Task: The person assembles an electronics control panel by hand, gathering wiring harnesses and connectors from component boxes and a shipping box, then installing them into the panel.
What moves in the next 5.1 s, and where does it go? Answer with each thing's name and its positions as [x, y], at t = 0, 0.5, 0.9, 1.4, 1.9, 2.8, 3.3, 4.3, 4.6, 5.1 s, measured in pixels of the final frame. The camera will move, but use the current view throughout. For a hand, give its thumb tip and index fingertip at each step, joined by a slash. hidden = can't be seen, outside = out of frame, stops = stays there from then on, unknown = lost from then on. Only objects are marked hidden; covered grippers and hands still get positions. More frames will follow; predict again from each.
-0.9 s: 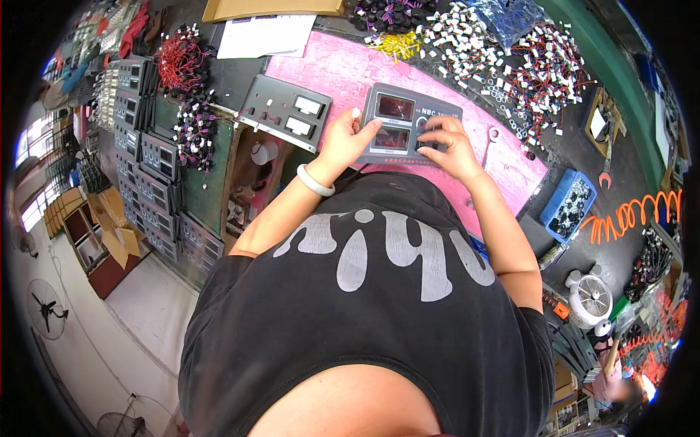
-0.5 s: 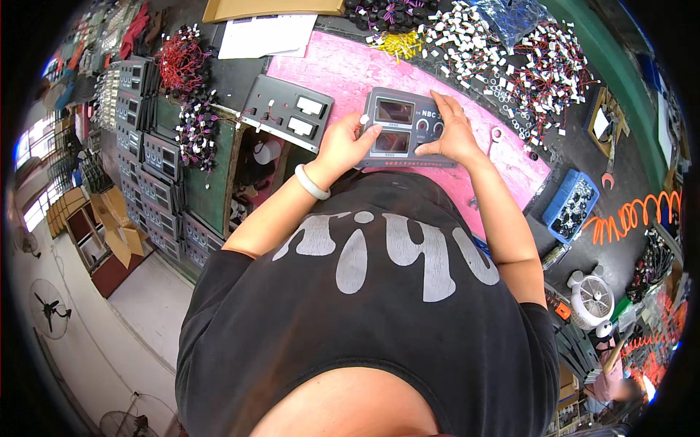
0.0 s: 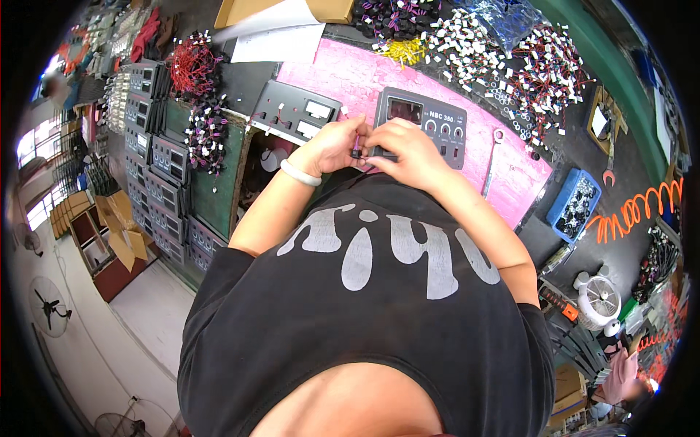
grey NBC 350 control panel: [421, 129] [421, 129] [416, 131] [424, 133] [423, 133] [426, 140] [417, 135] [401, 145] [387, 144] [387, 144]
shallow open cardboard box: [284, 9] [284, 9] [284, 9] [284, 9] [284, 9] [284, 9] [284, 9] [284, 9] [284, 9] outside
small black retaining nut: hidden hidden [479, 168] [468, 169] [462, 157] hidden hidden hidden hidden hidden
left hand: [362, 112]/[378, 134] [360, 115]/[381, 130] [391, 129]/[385, 121] [397, 132]/[392, 124] [397, 136]/[391, 125] [393, 147]/[383, 130] [389, 147]/[383, 113] [330, 144]/[325, 129] [263, 86]/[259, 83] [258, 51]/[240, 46]
right hand: [378, 161]/[373, 144] [371, 149]/[367, 132] [476, 167]/[484, 158] [465, 167]/[471, 159] [460, 156]/[465, 152] [455, 160]/[463, 148] [444, 161]/[449, 145] [460, 148]/[458, 144] [469, 151]/[473, 146] [363, 14]/[379, 17]

